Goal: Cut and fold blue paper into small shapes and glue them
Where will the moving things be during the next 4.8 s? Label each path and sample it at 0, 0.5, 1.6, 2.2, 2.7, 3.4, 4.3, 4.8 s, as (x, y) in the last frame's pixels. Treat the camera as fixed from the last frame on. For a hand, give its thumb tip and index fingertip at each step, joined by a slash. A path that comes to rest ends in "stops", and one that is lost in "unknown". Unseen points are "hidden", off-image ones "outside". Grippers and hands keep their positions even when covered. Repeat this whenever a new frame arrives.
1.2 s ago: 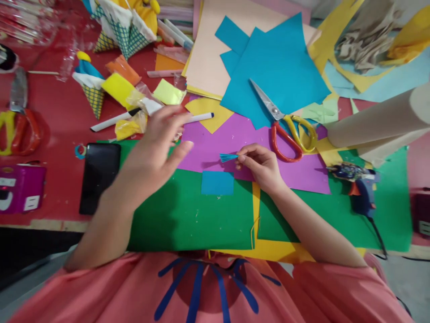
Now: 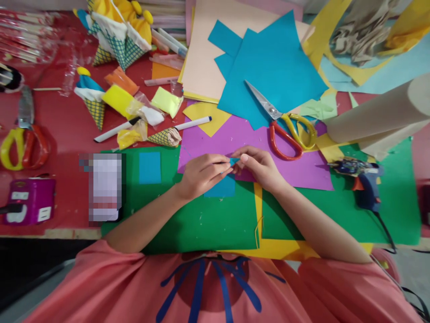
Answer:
left hand: (229, 170)/(231, 167) (230, 177)/(229, 172) (230, 175)/(228, 175) (231, 173)/(228, 172) (234, 172)/(228, 167) (232, 174)/(224, 172) (230, 167)/(220, 167) (231, 168)/(223, 166)
right hand: (238, 157)/(233, 158) (234, 166)/(236, 167) (233, 163)/(238, 177) (231, 169)/(235, 178) (233, 176)/(232, 179) (232, 168)/(231, 183) (230, 173)/(234, 182) (230, 173)/(230, 177)

